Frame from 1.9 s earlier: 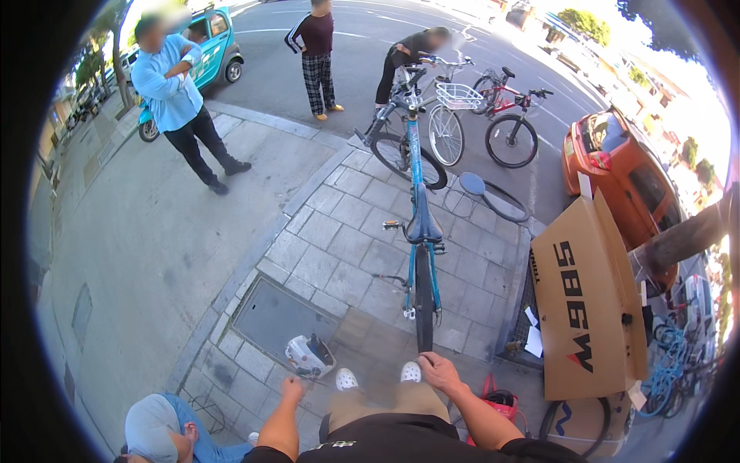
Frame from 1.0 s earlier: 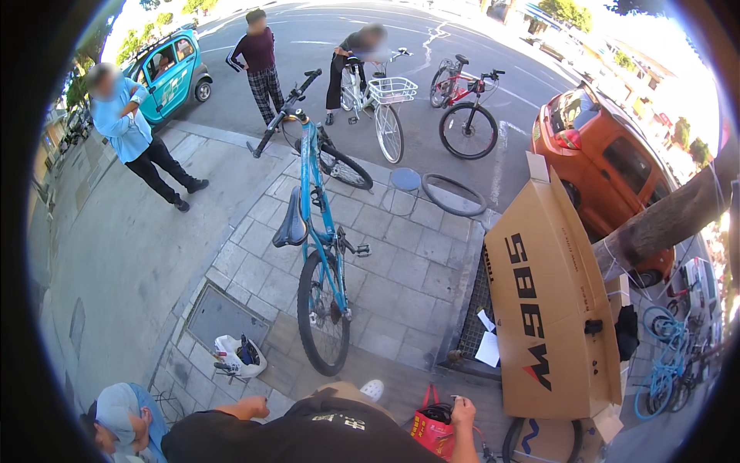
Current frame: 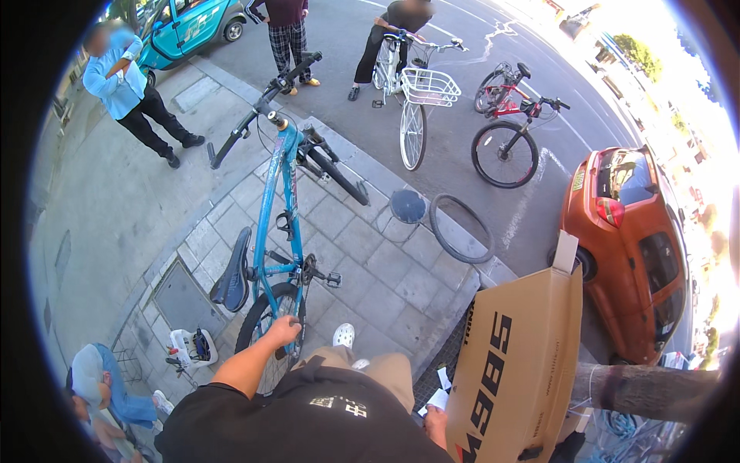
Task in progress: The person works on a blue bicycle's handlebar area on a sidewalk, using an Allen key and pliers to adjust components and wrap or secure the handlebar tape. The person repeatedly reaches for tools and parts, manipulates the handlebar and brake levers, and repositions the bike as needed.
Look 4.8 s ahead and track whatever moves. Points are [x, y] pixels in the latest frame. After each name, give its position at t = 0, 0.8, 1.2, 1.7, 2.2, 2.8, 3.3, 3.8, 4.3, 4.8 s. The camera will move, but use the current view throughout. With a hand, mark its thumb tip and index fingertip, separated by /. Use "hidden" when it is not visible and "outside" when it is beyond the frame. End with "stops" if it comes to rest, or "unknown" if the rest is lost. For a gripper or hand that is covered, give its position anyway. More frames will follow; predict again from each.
blue mountain bicycle: [281, 206] [281, 206] [281, 206] [281, 206] [285, 175] [286, 179] [289, 177] [291, 178] [283, 182] [279, 183]
metal Allen key: [410, 391] [466, 269] [447, 228] [444, 187] [336, 75] [322, 60] stops
left hand: [298, 322]/[294, 317] [303, 278]/[295, 279] [323, 123]/[316, 120] [323, 76]/[320, 74] [308, 41]/[287, 46] [311, 52]/[299, 54] [311, 51]/[298, 53] [312, 52]/[299, 54] [309, 52]/[297, 54] [317, 46]/[307, 44]
right hand: [425, 402]/[422, 405] [464, 266]/[464, 270] [445, 224]/[445, 231] [442, 184]/[442, 193] [339, 76]/[337, 77] [326, 64]/[323, 63] [325, 68]/[321, 69] stops

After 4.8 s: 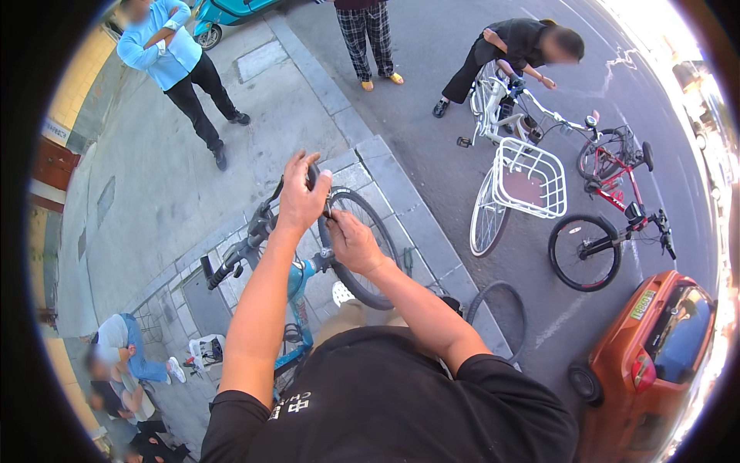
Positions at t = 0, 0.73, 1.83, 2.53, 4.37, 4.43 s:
blue mountain bicycle: [297, 284] [289, 288] [297, 291] [291, 314] stops
metal Allen key: [328, 213] hidden [338, 201] hidden [287, 238] [279, 243]
black handlebar bar end: [313, 177] [318, 186] [312, 172] hidden [332, 189] [333, 188]
left hand: [327, 174]/[314, 157] [345, 221]/[341, 206] [329, 186]/[332, 186] [309, 179]/[329, 183] [334, 217]/[341, 207] [332, 213]/[340, 207]
right hand: [330, 225]/[329, 214] [322, 239]/[321, 235] [355, 201]/[356, 190] [259, 242]/[272, 238] [308, 244]/[302, 230] [292, 253]/[287, 244]

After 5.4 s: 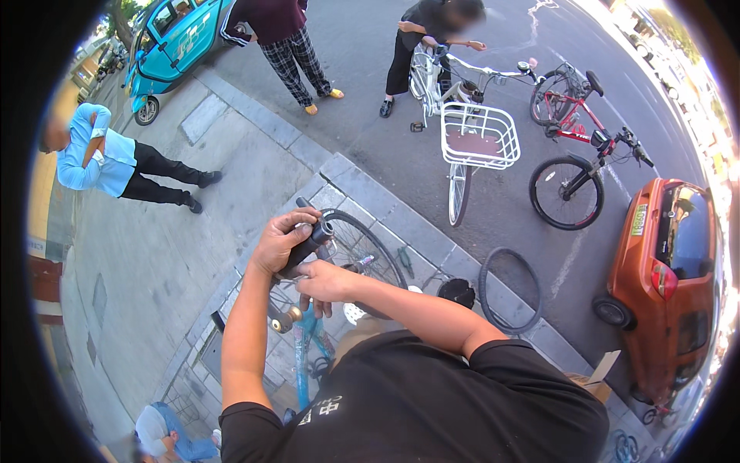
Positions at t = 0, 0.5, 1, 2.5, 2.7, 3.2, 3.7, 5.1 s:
blue mountain bicycle: [305, 336] [304, 331] [314, 326] [321, 323] [328, 310] [331, 374] [310, 373] [296, 379]
metal Allen key: [295, 278] [367, 221] [358, 221] [294, 207] [304, 203] [326, 209] [293, 205] [292, 207]
black handlebar bar end: [308, 210] [305, 205] [315, 206] [312, 203] [328, 209] [356, 208] [331, 211] [326, 214]
left hand: [309, 230]/[313, 222] [309, 224]/[313, 218] [308, 206]/[302, 192] [282, 211]/[279, 204] [290, 211]/[288, 203] [313, 221]/[309, 213] [302, 221]/[299, 212] [294, 224]/[291, 215]
right hand: [302, 284]/[293, 277] [354, 220]/[345, 227] [341, 229]/[345, 240] [298, 207]/[312, 218] [311, 206]/[319, 214] [342, 219]/[348, 218] [331, 221]/[335, 208] [312, 227]/[324, 217]

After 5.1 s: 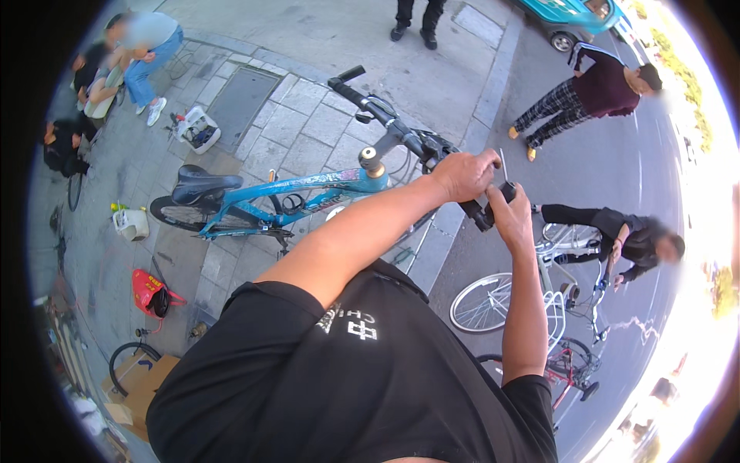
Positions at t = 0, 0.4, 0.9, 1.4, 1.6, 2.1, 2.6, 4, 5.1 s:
blue mountain bicycle: [303, 191] [343, 192] [371, 198] [369, 239] [390, 229] [378, 233] [369, 235] [335, 176] [405, 204]
metal Allen key: [503, 164] [512, 229] [475, 271] [461, 289] [458, 288] [475, 264] [479, 250] [478, 263] [511, 246]
black handlebar bar end: [504, 199] [490, 214] [488, 214] [486, 216] [485, 218] [488, 213] [483, 203] [493, 217] [486, 197]
left hand: [489, 169]/[493, 163] [491, 201]/[492, 193] [491, 227]/[469, 213] [490, 229]/[470, 220] [495, 232]/[480, 224] [497, 227]/[473, 218] [490, 223]/[485, 212] [498, 226]/[494, 207] [506, 208]/[492, 208]
right hand: [492, 188]/[498, 196] [505, 233]/[496, 244] [468, 277]/[459, 283] [454, 292]/[446, 297] [453, 294]/[442, 296] [471, 275]/[462, 272] [462, 249]/[469, 238] [485, 244]/[473, 255] [503, 254]/[494, 249]

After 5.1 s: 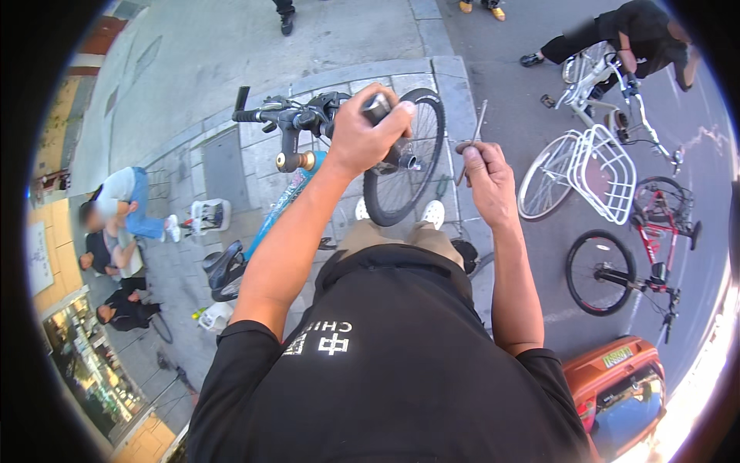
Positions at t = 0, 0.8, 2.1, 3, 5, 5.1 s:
blue mountain bicycle: [289, 197] [330, 211] [305, 199] [265, 223] stops
metal Allen key: [475, 133] [433, 145] [400, 175] [403, 172] [429, 161] [432, 159]
black handlebar bar end: [377, 113] [347, 145] [371, 214] [389, 202] [400, 190] [399, 191]
left hand: [409, 105]/[401, 116] [366, 128]/[361, 137] [344, 221]/[372, 200] [378, 198]/[387, 197] [393, 183]/[403, 205] [392, 183]/[402, 206]
right hand: [469, 150]/[459, 149] [443, 163]/[429, 154] [406, 165]/[400, 181] [404, 160]/[427, 173] [435, 165]/[428, 169] [440, 168]/[435, 172]

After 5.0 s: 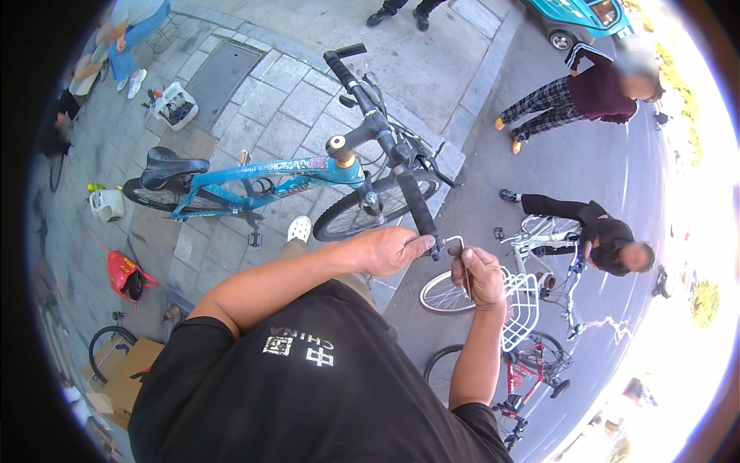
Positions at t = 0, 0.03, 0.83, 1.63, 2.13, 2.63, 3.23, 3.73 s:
blue mountain bicycle: [283, 179] [284, 180] [288, 180] [289, 178] [289, 179] [289, 177] [279, 179] [309, 161]
metal Allen key: [458, 243] [457, 243] [419, 220] [467, 199] [467, 197] [465, 198] [398, 193] [398, 90]
black handlebar bar end: [425, 248] [425, 248] hidden [446, 218] [444, 221] [443, 223] [430, 234] hidden
left hand: [431, 242]/[412, 257] [432, 242]/[411, 257] [426, 263]/[427, 243] [435, 227]/[432, 238] [432, 227]/[428, 241] [431, 228]/[425, 242] [407, 203]/[403, 220] [394, 99]/[386, 102]
right hand: [464, 251]/[449, 246] [462, 253]/[449, 251] [425, 235]/[428, 222] [471, 196]/[464, 196] [467, 193]/[464, 202] [464, 195]/[463, 205] [437, 212]/[440, 203] [423, 228]/[429, 225]

